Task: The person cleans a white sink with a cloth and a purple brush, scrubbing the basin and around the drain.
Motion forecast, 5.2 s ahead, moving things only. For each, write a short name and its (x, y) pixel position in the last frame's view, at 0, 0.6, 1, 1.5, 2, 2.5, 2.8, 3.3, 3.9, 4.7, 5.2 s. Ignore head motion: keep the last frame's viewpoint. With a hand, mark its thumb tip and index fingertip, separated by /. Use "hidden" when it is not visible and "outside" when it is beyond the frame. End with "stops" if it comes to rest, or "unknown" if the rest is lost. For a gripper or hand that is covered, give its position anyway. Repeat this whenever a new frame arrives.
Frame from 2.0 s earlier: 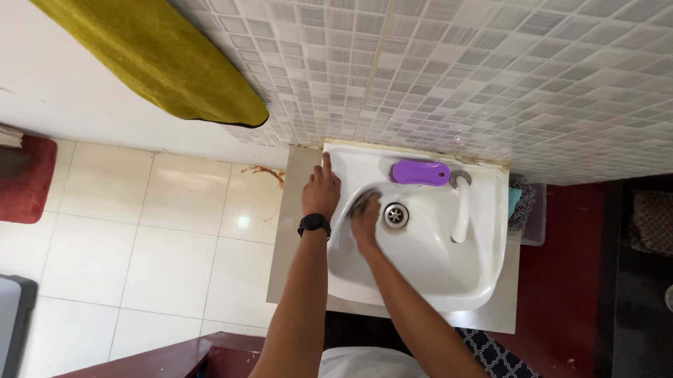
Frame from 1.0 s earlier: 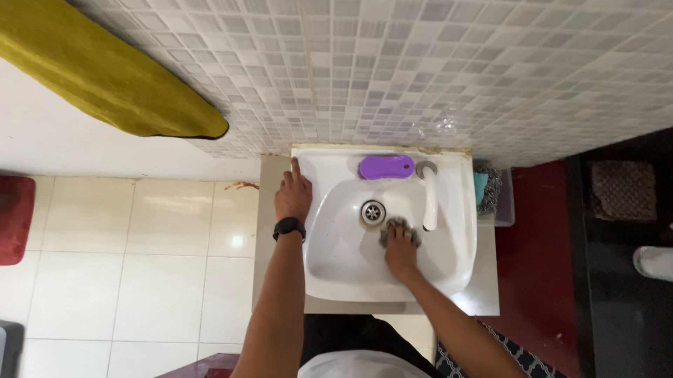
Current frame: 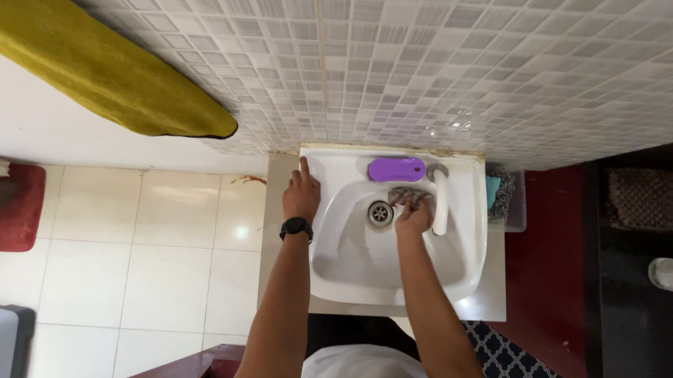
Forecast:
grey cleaning cloth: (409, 197) (365, 258) (371, 199) (340, 214) (415, 222) (344, 224) (396, 218) (354, 202) (340, 236) (340, 198) (367, 249)
right hand: (424, 198)/(423, 195) (367, 271)/(366, 263) (369, 199)/(375, 194) (336, 217)/(340, 207) (413, 238)/(411, 218) (340, 232)/(339, 219) (396, 226)/(397, 206) (357, 209)/(356, 196) (340, 244)/(346, 235) (337, 203)/(339, 197) (370, 265)/(362, 249)

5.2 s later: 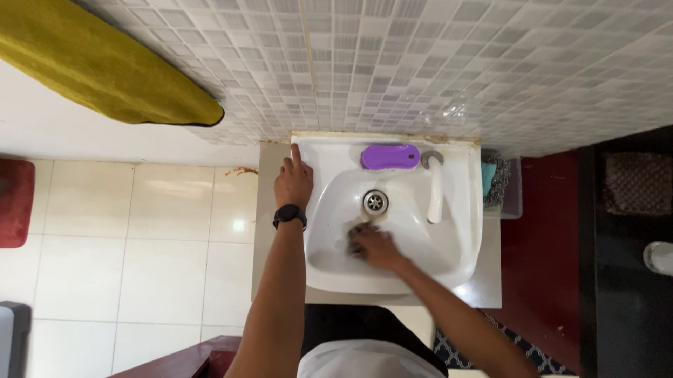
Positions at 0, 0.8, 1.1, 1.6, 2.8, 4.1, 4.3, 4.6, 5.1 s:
grey cleaning cloth: (361, 239) (339, 234) (403, 203) (332, 216) (397, 202) (350, 240) (341, 238) (403, 221) (328, 246)
right hand: (365, 255)/(356, 239) (345, 251)/(340, 238) (411, 224)/(409, 207) (345, 225)/(336, 211) (401, 211)/(395, 194) (351, 250)/(356, 230) (346, 246)/(339, 232) (403, 233)/(401, 218) (329, 254)/(324, 238)

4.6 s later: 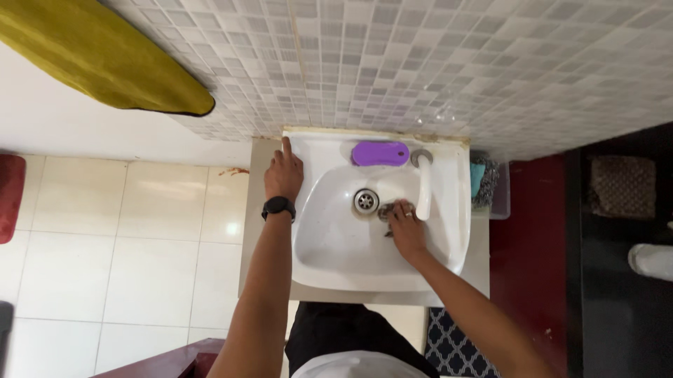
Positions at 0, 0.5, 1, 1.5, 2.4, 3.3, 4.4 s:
grey cleaning cloth: (391, 214) (316, 238) (392, 236) (341, 255) (356, 251) (389, 232) (341, 222)
right hand: (391, 226)/(390, 212) (317, 246)/(312, 229) (381, 239)/(382, 224) (340, 263)/(332, 257) (357, 261)/(347, 251) (387, 245)/(382, 236) (337, 229)/(342, 211)

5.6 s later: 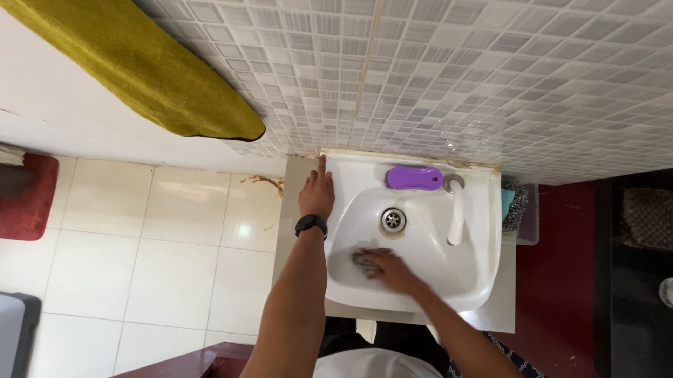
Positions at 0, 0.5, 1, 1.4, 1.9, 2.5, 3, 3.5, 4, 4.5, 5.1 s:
grey cleaning cloth: (367, 261) (385, 213) (399, 257) (367, 253) (371, 203) (349, 223) (428, 242) (344, 246) (416, 256) (414, 257) (347, 262)
right hand: (370, 277)/(364, 258) (375, 216)/(391, 200) (403, 271)/(402, 252) (368, 262)/(370, 242) (375, 201)/(379, 197) (345, 233)/(349, 215) (429, 256)/(425, 243) (347, 248)/(350, 239) (423, 256)/(420, 242) (412, 255)/(416, 242) (353, 271)/(356, 259)

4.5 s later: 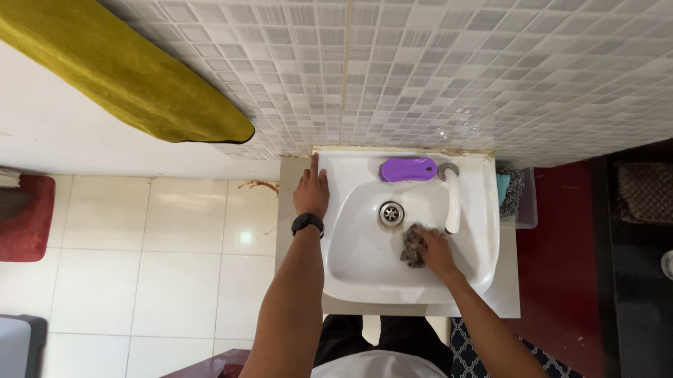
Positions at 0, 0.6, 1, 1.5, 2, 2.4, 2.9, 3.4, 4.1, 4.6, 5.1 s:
grey cleaning cloth: (414, 246) (348, 256) (416, 228) (347, 247) (402, 229) (359, 248) (363, 235) (413, 232) (380, 243) (400, 206) (361, 226)
right hand: (412, 244)/(415, 230) (355, 264)/(357, 252) (423, 230)/(423, 220) (351, 254)/(344, 243) (394, 236)/(395, 223) (365, 259)/(356, 242) (365, 251)/(356, 235) (416, 246)/(411, 233) (384, 254)/(375, 236) (402, 225)/(395, 204) (367, 237)/(367, 218)

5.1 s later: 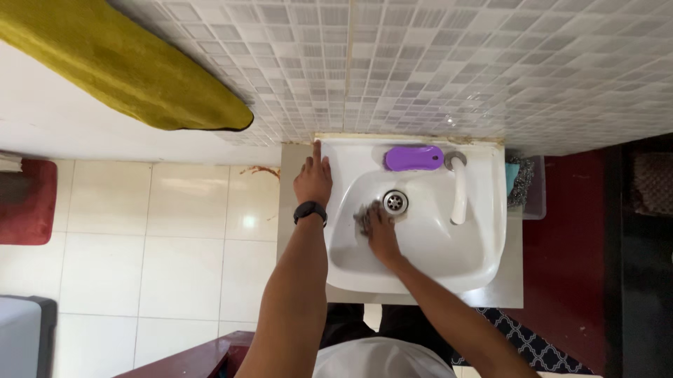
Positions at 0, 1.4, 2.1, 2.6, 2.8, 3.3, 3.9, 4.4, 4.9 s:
grey cleaning cloth: (366, 218) (389, 233) (404, 187) (357, 200) (348, 230) (393, 181) (390, 219) (391, 183) (362, 243)
right hand: (371, 230)/(372, 210) (386, 238)/(393, 218) (411, 179)/(410, 175) (355, 204)/(360, 194) (351, 241)/(353, 230) (397, 182)/(400, 181) (403, 219)/(399, 214) (391, 181)/(404, 179) (374, 256)/(369, 243)

